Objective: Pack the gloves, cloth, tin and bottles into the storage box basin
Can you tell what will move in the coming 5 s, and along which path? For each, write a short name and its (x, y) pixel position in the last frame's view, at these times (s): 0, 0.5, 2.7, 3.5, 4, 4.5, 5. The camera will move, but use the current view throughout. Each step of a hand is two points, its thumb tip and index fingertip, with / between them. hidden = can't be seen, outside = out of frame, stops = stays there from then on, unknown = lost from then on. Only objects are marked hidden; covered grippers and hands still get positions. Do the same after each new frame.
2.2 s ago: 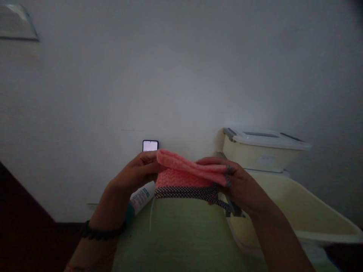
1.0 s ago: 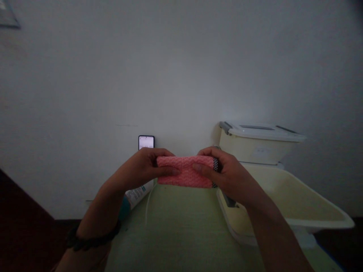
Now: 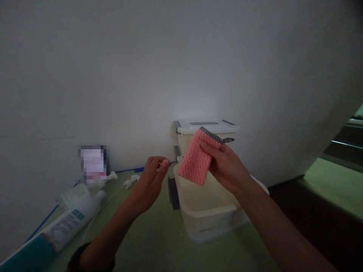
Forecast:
pink cloth with checkered trim: (199, 156) (201, 172) hidden (132, 243) (187, 206) (178, 210) hidden
cream storage box basin: (216, 196) (208, 197) (156, 240) (164, 223) (216, 196) (220, 196) (220, 196)
left hand: (168, 162)/(170, 165) (174, 181)/(174, 171) (92, 215)/(106, 197) (99, 207)/(112, 190) (170, 177)/(174, 170) (130, 197)/(136, 189) (76, 220)/(88, 205)
right hand: (200, 143)/(199, 144) (197, 157)/(196, 159) unknown

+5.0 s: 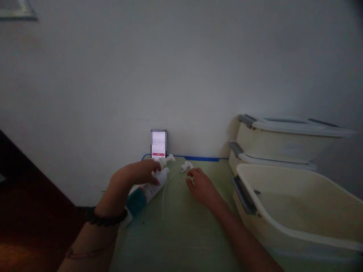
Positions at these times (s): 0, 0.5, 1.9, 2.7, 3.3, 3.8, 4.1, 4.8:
white bottle with teal label: (143, 195) (142, 195) (150, 194) (153, 175) (167, 177) (184, 199) (180, 194) (183, 192)
white spray nozzle with tube: (187, 166) (184, 173) (194, 174) (202, 175) stops
left hand: (157, 183)/(161, 175) (153, 188)/(158, 172) (166, 194)/(166, 177) (168, 159)/(163, 141) (168, 133)/(171, 139) (177, 139)/(182, 148) (177, 143)/(179, 149) (191, 162)/(185, 151)
right hand: (188, 177)/(187, 175) (189, 176)/(181, 170) (195, 179)/(194, 171) (185, 180)/(184, 170) (169, 206)/(177, 173) (187, 195)/(175, 192) (173, 196)/(177, 188) (173, 195)/(183, 179)

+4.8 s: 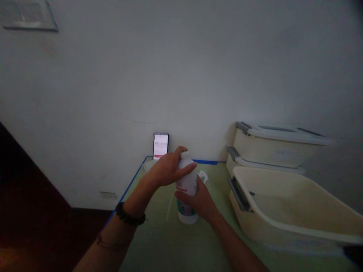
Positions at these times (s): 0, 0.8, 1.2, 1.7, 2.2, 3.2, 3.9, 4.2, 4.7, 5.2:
cream storage box basin: (292, 209) (292, 209) (293, 212) (256, 198) (239, 199) (203, 201) (203, 201) (206, 195) (203, 198) (203, 202)
white bottle with teal label: (187, 189) (267, 157) (289, 168) (300, 172) (230, 153) (212, 186) (217, 180) (214, 176) (215, 182) (210, 200)
left hand: (193, 163)/(187, 153) (219, 168)/(218, 171) (238, 172)/(225, 167) (206, 167)/(212, 163) unknown
right hand: (176, 193)/(184, 179) (254, 150)/(249, 153) (283, 157)/(275, 161) (288, 162)/(276, 164) (227, 141)/(216, 145) (206, 203)/(195, 178) (205, 185)/(202, 169) (205, 184)/(204, 166) (207, 196)/(201, 171) (196, 207)/(197, 186)

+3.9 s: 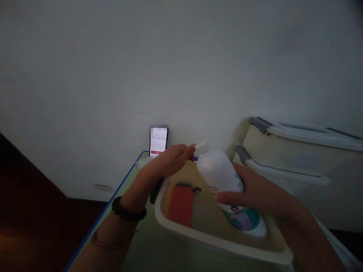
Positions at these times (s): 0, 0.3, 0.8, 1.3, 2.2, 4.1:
cream storage box basin: (216, 213) (213, 208) (211, 216) (214, 223) (217, 231) (210, 241)
white bottle with teal label: (230, 192) (225, 185) (228, 195) (221, 213) (216, 226) hidden
left hand: (194, 148)/(193, 163) (191, 167)/(192, 164) (187, 167)/(187, 166) (193, 167)/(193, 169) (195, 168)/(199, 171) (180, 173)/(180, 168)
right hand: (215, 199)/(210, 174) (214, 197)/(212, 170) (218, 217)/(208, 177) (201, 224)/(201, 193) (210, 261)/(193, 213) unknown

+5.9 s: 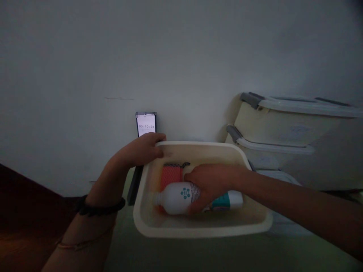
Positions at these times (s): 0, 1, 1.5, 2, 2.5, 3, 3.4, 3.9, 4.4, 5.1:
cream storage box basin: (199, 190) (197, 191) (201, 198) (239, 205) (293, 194) (314, 204) (314, 204) (314, 204) (287, 195) (299, 189)
white bottle with teal label: (199, 198) (195, 196) (299, 208) stops
left hand: (161, 154)/(162, 153) (161, 153)/(163, 153) (163, 154)/(164, 155) (188, 150)/(179, 152) (233, 152)/(225, 155) (216, 153)/(211, 153) (148, 150)/(146, 144) (178, 149)/(176, 142) (235, 167)/(223, 161) (176, 159)/(175, 148)
right hand: (189, 218)/(187, 193) (200, 218)/(198, 187) (232, 170)/(224, 155) (274, 166)/(258, 162) (322, 165)/(294, 169) (285, 158)/(274, 152) (199, 168)/(196, 158) (233, 165)/(226, 153) (299, 169)/(289, 156) (255, 170)/(243, 155)

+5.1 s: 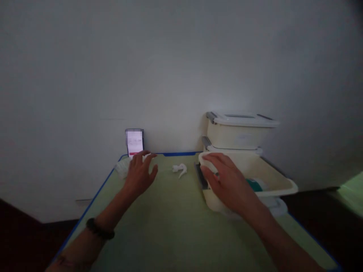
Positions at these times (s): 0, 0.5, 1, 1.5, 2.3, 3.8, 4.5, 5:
cream storage box basin: (247, 183) (247, 183) (247, 183) (247, 183) (247, 183) (174, 192) (174, 198) (166, 194)
clear pump bottle: (125, 165) (131, 165) (157, 172) (141, 175) (144, 174) (188, 154) (167, 163) (150, 180)
left hand: (157, 165)/(157, 157) (133, 173)/(126, 162) (154, 183)/(147, 167) (126, 167)/(127, 160) (121, 175)/(127, 155) (139, 175)/(147, 166) (132, 182)/(141, 168) (125, 184)/(134, 166)
right hand: (206, 166)/(202, 158) (163, 196)/(157, 187) (173, 181)/(173, 167) (177, 183)/(163, 176) (145, 204)/(156, 156) (192, 172)/(194, 158) (177, 179)/(173, 163) (164, 193)/(161, 170)

